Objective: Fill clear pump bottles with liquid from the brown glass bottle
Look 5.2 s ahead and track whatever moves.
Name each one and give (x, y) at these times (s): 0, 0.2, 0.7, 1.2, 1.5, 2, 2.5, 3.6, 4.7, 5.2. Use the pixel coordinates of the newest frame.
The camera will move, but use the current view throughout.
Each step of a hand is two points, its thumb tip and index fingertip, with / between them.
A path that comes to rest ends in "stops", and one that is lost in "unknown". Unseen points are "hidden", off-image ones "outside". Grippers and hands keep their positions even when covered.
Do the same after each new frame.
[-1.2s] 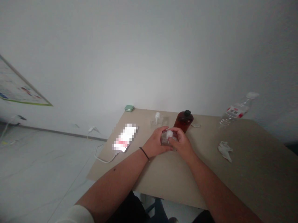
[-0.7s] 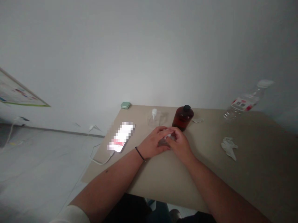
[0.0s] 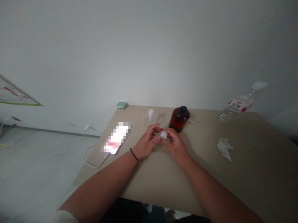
left hand: (158, 137)/(160, 125) (157, 132)/(159, 128) (154, 130)/(156, 124) (165, 147)/(167, 128) (166, 148)/(167, 127) (166, 150)/(165, 125) stops

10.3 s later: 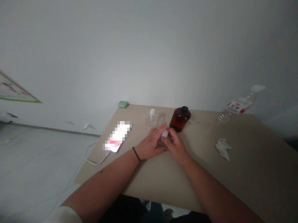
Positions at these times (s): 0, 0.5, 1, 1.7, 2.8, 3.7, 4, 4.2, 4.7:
white pump head with tube: (165, 133) (164, 134) (164, 133) (164, 133) (164, 134) (164, 134) (164, 134) (164, 135) (157, 136)
left hand: (168, 149)/(168, 126) (167, 150)/(168, 126) (168, 150)/(168, 126) (168, 150)/(169, 126) (168, 150)/(169, 126) (168, 150)/(169, 126) (168, 149)/(169, 126) (168, 149)/(169, 127) (169, 150)/(162, 120)

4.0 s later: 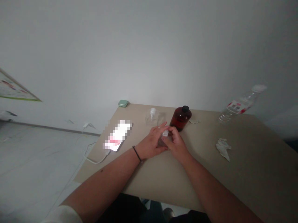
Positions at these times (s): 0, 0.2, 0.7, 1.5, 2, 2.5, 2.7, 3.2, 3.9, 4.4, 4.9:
clear square pump bottle: (162, 141) (163, 141) (156, 143) (152, 143) (159, 141) (164, 140) (165, 140) (164, 140) (161, 137) (159, 138) (151, 133)
white pump head with tube: (165, 133) (165, 134) (160, 135) (189, 129) (196, 128) (199, 128) (201, 129) (190, 130) stops
brown glass bottle: (181, 119) (181, 119) (181, 119) (181, 119) (181, 119) (181, 119) (181, 119) (180, 120) (184, 116) (197, 144) (189, 182)
left hand: (168, 148)/(169, 126) (168, 149)/(170, 126) (169, 149)/(163, 120) (170, 151)/(161, 119) (169, 150)/(162, 123) (168, 149)/(161, 123) (168, 149)/(161, 123) (168, 148)/(160, 123) (166, 145)/(159, 121) (167, 145)/(161, 121) (163, 140)/(167, 134)
right hand: (162, 136)/(164, 131) (165, 135)/(161, 130) (161, 135)/(163, 128) (205, 116)/(206, 116) (199, 128)/(202, 128) (195, 130)/(202, 122) (197, 129)/(204, 121) (184, 106)/(185, 105) (188, 103)/(190, 104) (203, 128)/(209, 133) (200, 175)/(204, 183)

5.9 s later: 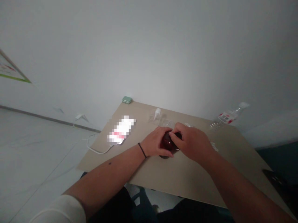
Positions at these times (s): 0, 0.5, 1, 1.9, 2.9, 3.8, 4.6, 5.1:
black bottle cap: (178, 136) (176, 134) (175, 136) (176, 137) hidden (193, 125) (187, 140) (191, 139)
left hand: (175, 158)/(173, 130) (174, 154)/(171, 131) (172, 153)/(171, 131) (172, 154)/(170, 131) (171, 154)/(169, 132) (172, 154)/(170, 132) (173, 156)/(169, 131) (161, 130)/(162, 121)
right hand: (173, 133)/(174, 134) (170, 131)/(172, 133) (171, 136)/(172, 130) (178, 137)/(179, 132) (171, 130)/(168, 123) (185, 123)/(182, 125) (185, 139)/(185, 132) (170, 156)/(175, 134)

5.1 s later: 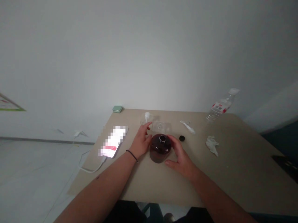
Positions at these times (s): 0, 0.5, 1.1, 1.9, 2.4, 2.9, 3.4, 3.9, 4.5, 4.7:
clear square pump bottle: (159, 128) (158, 130) (155, 136) (156, 140) (156, 140) (158, 143) stops
brown glass bottle: (160, 148) (164, 150) (177, 143) (178, 143) (178, 143) (179, 143) (181, 142) (177, 144) stops
left hand: (152, 134)/(152, 124) (155, 140)/(155, 132) (148, 143)/(149, 126) (148, 147)/(151, 129) (148, 148)/(151, 129) (150, 150)/(153, 131) (151, 152)/(155, 132) stops
right hand: (163, 161)/(166, 136) (161, 160)/(166, 136) (172, 149)/(182, 132) (172, 149)/(181, 131) (172, 150)/(182, 132) (173, 152)/(183, 133) (178, 152)/(181, 130) (178, 150)/(176, 133) stops

